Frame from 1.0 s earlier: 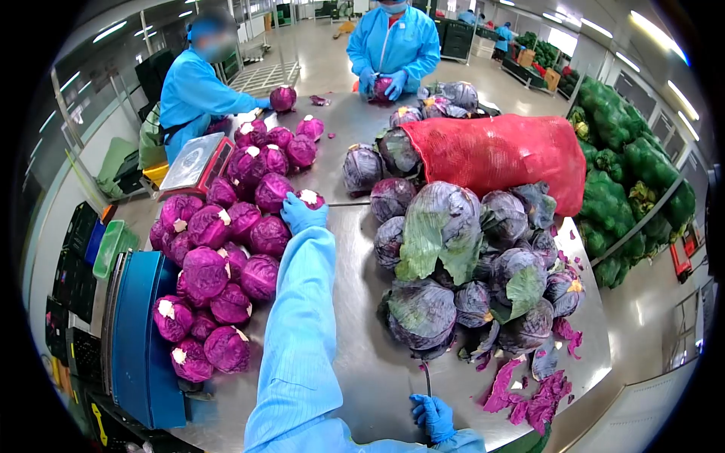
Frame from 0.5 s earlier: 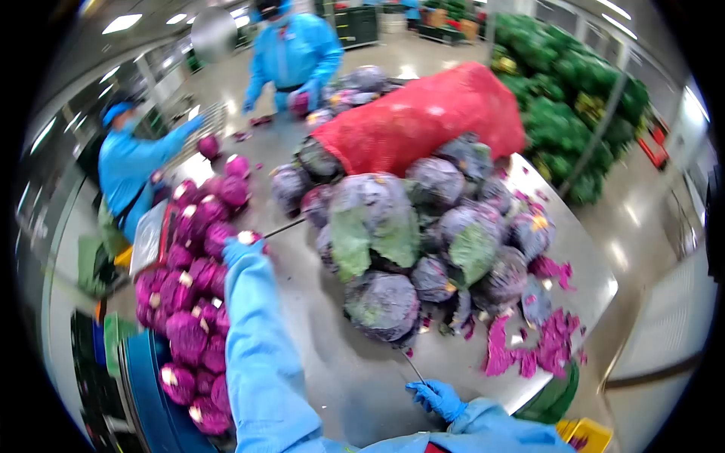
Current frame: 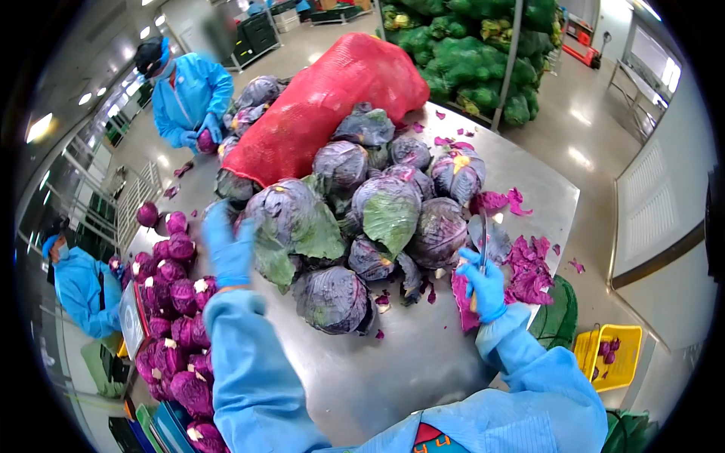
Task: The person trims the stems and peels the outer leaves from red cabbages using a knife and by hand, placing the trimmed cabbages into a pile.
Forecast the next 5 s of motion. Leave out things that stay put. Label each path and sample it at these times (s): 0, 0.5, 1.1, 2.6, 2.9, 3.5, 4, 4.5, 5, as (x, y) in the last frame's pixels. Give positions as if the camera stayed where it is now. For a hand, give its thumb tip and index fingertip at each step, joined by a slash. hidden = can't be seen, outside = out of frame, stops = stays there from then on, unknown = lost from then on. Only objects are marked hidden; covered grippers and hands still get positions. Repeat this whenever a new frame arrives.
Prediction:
curved knife: (483, 249) (418, 177) (464, 324) hidden hidden (477, 220) (430, 204) (246, 294) (383, 249)
small red cabbage: (386, 210) (385, 203) (439, 365) hidden (431, 358) stops
large dark red cabbage: (438, 232) (438, 232) (438, 232) (438, 232) (438, 232) (437, 231) (376, 211) (266, 331) (279, 324)
bunch of purple leaf scraps: (519, 272) (519, 272) (519, 272) (526, 268) (554, 273) hidden hidden hidden hidden
green outer cabbage leaf: (391, 220) (395, 226) (461, 383) (441, 280) (525, 302) hidden hidden hidden hidden
left hand: (250, 224)/(230, 204) (382, 231)/(352, 191) (442, 367)/(406, 351) (473, 306)/(461, 301) (551, 332)/(533, 324) (447, 243)/(400, 217) (393, 241)/(322, 202) (244, 344)/(254, 328) (248, 335)/(274, 323)
right hand: (464, 266)/(464, 252) (400, 196)/(397, 184) (462, 354)/(462, 334) (498, 263)/(495, 251) (551, 287)/(549, 276) (472, 218)/(460, 209) (425, 201)/(403, 192) (259, 317)/(252, 304) (373, 268)/(362, 267)

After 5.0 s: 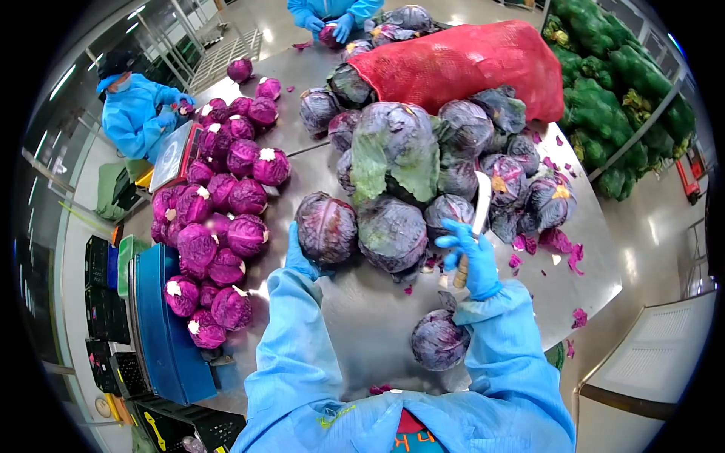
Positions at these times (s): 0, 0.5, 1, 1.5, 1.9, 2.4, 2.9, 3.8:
curved knife: (477, 221) (476, 259) (473, 291) (470, 316) (498, 326) (462, 328) hidden hidden
small red cabbage: (439, 340) (444, 338) (429, 336) (441, 335) (438, 328) (435, 329) (438, 333) (396, 335)
left hand: (292, 223)/(322, 225) (445, 323)/(441, 305) (447, 364)/(432, 316) (461, 365)/(461, 315) (457, 356)/(450, 308) (460, 355)/(448, 304) (460, 357)/(456, 307) (419, 355)/(389, 313)
right hand: (461, 231)/(447, 224) (459, 291)/(457, 275) (505, 335)/(506, 325) (466, 332)/(475, 324) (487, 342)/(491, 335) (462, 358)/(466, 357) (454, 338)/(457, 335) (512, 351)/(519, 332)

